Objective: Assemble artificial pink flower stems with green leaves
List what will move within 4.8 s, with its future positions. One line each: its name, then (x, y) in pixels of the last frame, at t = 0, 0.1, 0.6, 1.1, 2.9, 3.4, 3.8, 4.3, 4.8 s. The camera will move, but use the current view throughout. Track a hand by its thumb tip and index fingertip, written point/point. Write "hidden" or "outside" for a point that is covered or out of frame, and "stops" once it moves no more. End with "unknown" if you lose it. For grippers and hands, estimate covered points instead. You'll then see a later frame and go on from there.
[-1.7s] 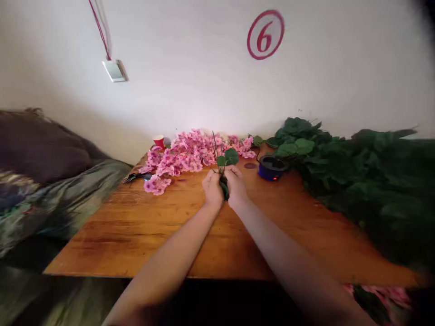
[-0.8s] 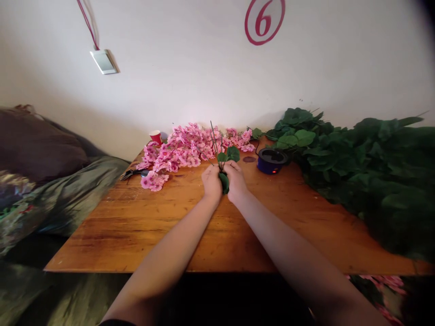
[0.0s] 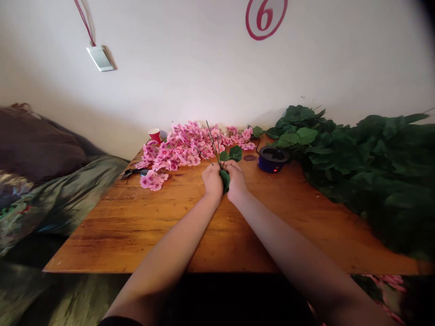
left hand: (219, 165)/(222, 170) (216, 166)/(220, 168) (218, 170)/(224, 169) (219, 171)/(225, 175) (219, 167)/(217, 172) (221, 170)/(216, 177) (220, 164)/(217, 171) (218, 169)/(217, 173) (219, 168)/(219, 169)

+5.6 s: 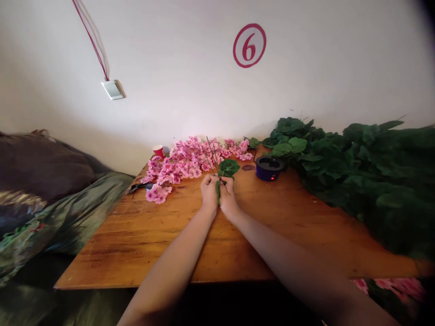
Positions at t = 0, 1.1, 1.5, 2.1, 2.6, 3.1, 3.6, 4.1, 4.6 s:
left hand: (218, 179)/(214, 185) (222, 178)/(220, 185) (223, 177)/(223, 180) (223, 178)/(222, 182) (223, 181)/(222, 181) (220, 183)/(220, 183) (222, 181)/(224, 180) unknown

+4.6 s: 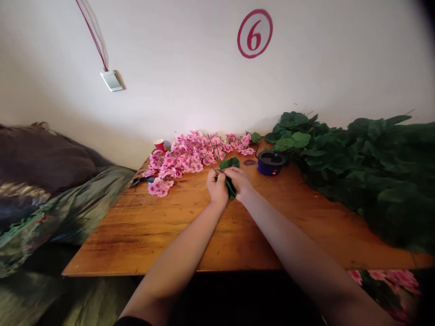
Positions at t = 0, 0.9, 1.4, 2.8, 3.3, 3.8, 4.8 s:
small bunch of pink flowers: hidden hidden hidden hidden hidden (188, 156) (228, 153)
left hand: (222, 173)/(223, 179) (225, 174)/(224, 177) (207, 167)/(213, 163) (188, 171)/(192, 171) (192, 170)/(193, 168) (195, 165)/(195, 160) (226, 175)/(221, 173)

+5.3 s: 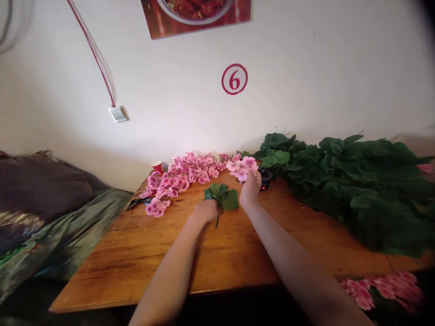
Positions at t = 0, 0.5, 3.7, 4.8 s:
small bunch of pink flowers: (243, 168) (231, 170) (219, 191) (215, 188)
left hand: (223, 212)/(217, 216) (214, 184)/(211, 187) (215, 188)/(213, 176) (209, 188)/(213, 178)
right hand: (250, 169)/(249, 174) (239, 169)/(239, 175) (224, 178)/(214, 182) (210, 189)/(209, 176)

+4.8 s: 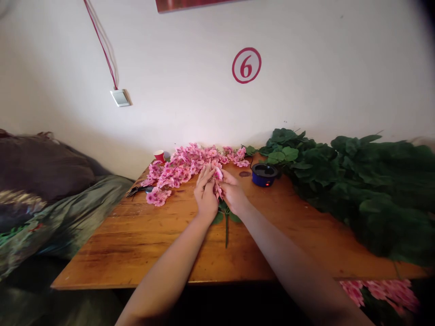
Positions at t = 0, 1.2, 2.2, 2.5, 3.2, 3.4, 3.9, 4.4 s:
small bunch of pink flowers: (218, 181) (224, 189) (222, 190) (222, 188) (223, 187) (223, 187) (247, 161) (263, 147)
left hand: (213, 181)/(217, 171) (228, 182)/(231, 180) (221, 181)/(221, 191) (220, 182)/(219, 193) (219, 180)/(222, 186) (214, 182)/(219, 179) (212, 177)/(213, 181) (225, 184)/(222, 194)
right hand: (213, 182)/(213, 168) (228, 178)/(222, 179) (226, 178)/(221, 184) unknown

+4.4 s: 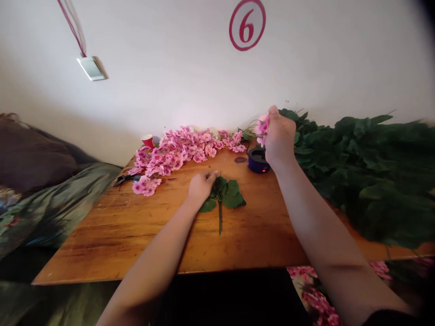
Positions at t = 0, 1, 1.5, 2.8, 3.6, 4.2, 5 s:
small bunch of pink flowers: (262, 129) (256, 128) (272, 119) (280, 117) (263, 145) stops
left hand: (218, 172)/(215, 183) (215, 174)/(213, 177) (216, 170)/(215, 166) (219, 172)/(219, 174) (224, 181)/(220, 185) (224, 183)/(221, 186) (224, 184)/(221, 188)
right hand: (274, 106)/(259, 130) (262, 110)/(263, 136) (286, 98)/(275, 127) (297, 94)/(276, 124) (264, 135)/(265, 144) (260, 141)/(263, 147) (262, 138)/(263, 146)

